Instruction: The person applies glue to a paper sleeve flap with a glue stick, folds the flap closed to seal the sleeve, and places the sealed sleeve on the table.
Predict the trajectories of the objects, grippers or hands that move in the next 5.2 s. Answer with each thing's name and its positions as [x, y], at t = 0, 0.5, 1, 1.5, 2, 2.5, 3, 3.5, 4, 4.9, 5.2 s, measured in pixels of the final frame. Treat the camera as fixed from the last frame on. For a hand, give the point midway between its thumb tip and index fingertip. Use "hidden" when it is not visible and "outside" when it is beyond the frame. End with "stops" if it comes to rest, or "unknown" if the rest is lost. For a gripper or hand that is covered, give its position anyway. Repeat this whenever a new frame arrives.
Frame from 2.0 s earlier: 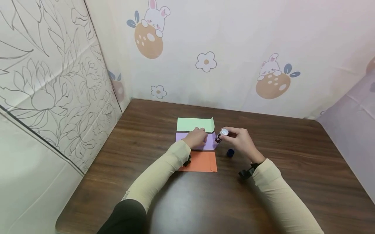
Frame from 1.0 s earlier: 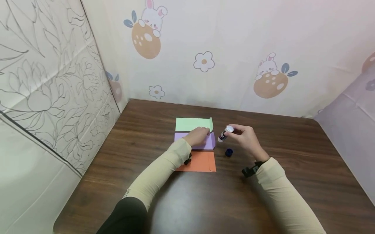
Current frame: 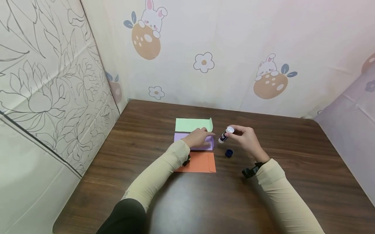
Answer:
left hand: [219, 140] [218, 140] [217, 140] [214, 143] [212, 146] [212, 145] [212, 147] [212, 145] [213, 145] [215, 145] [215, 148]

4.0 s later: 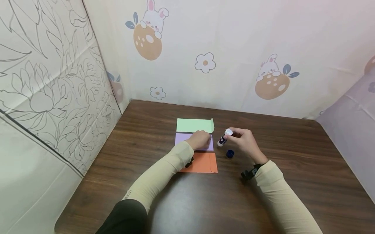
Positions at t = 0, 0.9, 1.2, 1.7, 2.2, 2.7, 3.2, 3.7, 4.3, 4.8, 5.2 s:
glue stick: [224, 137] [223, 137] [223, 137] [223, 138] [224, 138] [225, 137] [224, 138] [224, 138] [224, 135] [219, 121] [214, 114]
left hand: [214, 145] [216, 146] [216, 148] [215, 144] [214, 145] [213, 138] [207, 128] stops
right hand: [231, 134] [230, 134] [230, 134] [230, 134] [231, 134] [232, 134] [231, 135] [232, 134] [230, 132] [225, 118] [219, 111]

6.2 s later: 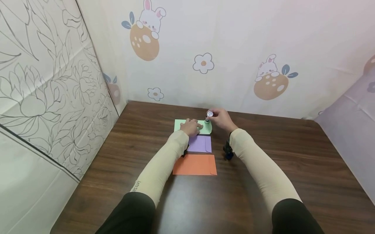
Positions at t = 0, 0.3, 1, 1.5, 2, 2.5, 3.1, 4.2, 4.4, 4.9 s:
glue stick: [209, 117] [208, 119] [208, 127] [212, 118] [209, 115] [209, 116] [211, 124] [208, 117] [208, 120] [210, 127]
right hand: [213, 116] [212, 120] [212, 127] [216, 118] [214, 115] [214, 115] [214, 123] [212, 117] [212, 119] [214, 125]

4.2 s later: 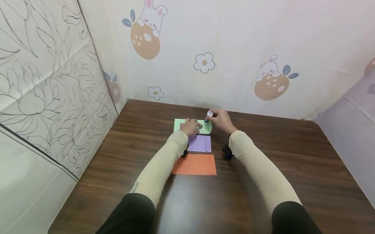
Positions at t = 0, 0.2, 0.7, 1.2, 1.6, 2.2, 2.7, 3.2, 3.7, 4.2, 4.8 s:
glue stick: [209, 117] [208, 120] [210, 127] [210, 118] [209, 116] [210, 126] [214, 124] [218, 121] [221, 120] stops
left hand: [207, 129] [206, 129] [207, 129] [207, 128] [206, 129] [207, 128] [206, 129] [206, 130] [209, 125] [215, 123] [220, 124]
right hand: [212, 117] [212, 119] [214, 125] [214, 117] [213, 116] [214, 126] [218, 122] [223, 119] [227, 117] stops

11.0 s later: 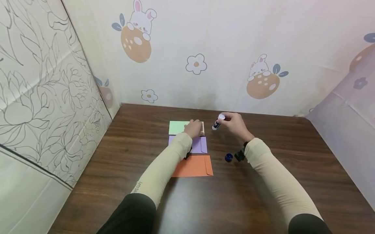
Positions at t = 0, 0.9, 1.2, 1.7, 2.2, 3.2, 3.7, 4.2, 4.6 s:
glue stick: [218, 122] [217, 123] [217, 123] [216, 123] [218, 124] [218, 130] [219, 132] [218, 138] [216, 143]
left hand: [209, 133] [208, 129] [207, 132] [204, 133] [204, 132] [205, 133] [207, 131] [209, 136] [210, 143]
right hand: [224, 119] [223, 119] [223, 120] [222, 119] [224, 120] [225, 125] [227, 128] [225, 134] [223, 139]

